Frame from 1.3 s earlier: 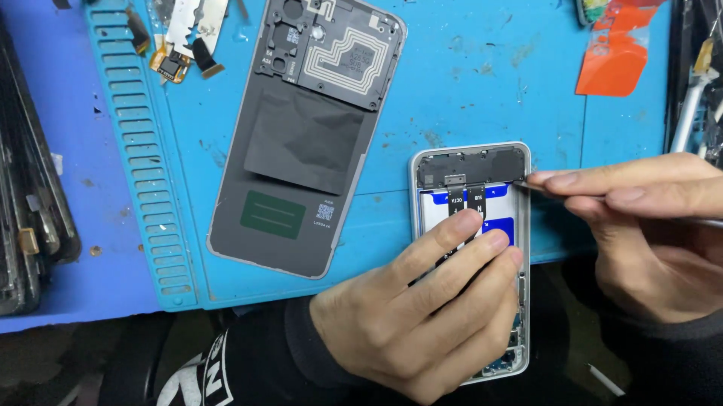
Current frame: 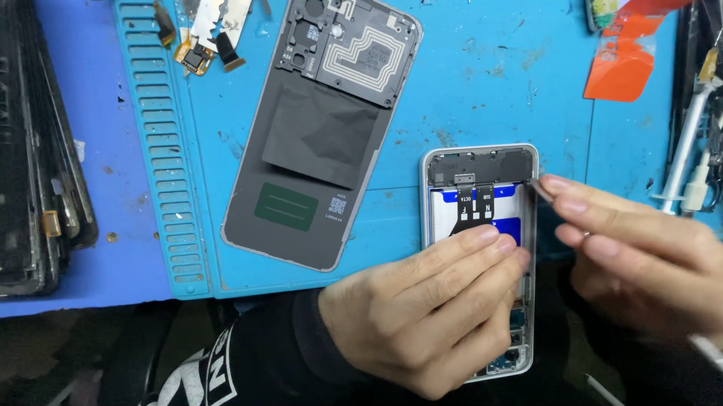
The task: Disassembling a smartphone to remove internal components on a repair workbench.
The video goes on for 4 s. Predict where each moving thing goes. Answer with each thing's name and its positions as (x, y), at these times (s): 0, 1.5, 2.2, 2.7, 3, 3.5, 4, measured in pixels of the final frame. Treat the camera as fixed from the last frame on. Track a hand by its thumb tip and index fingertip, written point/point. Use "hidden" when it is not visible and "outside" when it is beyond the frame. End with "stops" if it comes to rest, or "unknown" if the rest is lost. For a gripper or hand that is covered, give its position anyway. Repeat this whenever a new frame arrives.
metal pry tool: (627, 276) (561, 302) (587, 301) (627, 305) (620, 311) (663, 294) hidden
black loudspeaker module: (480, 168) (480, 168) (480, 168) (480, 168) (480, 168) (502, 161) (502, 158)
left hand: (490, 296)/(486, 286) (479, 308)/(483, 280) (489, 308)/(494, 288) (503, 309)/(496, 291) (508, 327)/(511, 295) (500, 280)/(512, 253) (505, 341)/(532, 332)
right hand: (604, 242)/(578, 215) (524, 226)/(533, 234) (545, 235)/(563, 233) (558, 261)/(578, 236) (546, 245)/(561, 230) (584, 235)/(605, 225) (577, 171)/(577, 130)

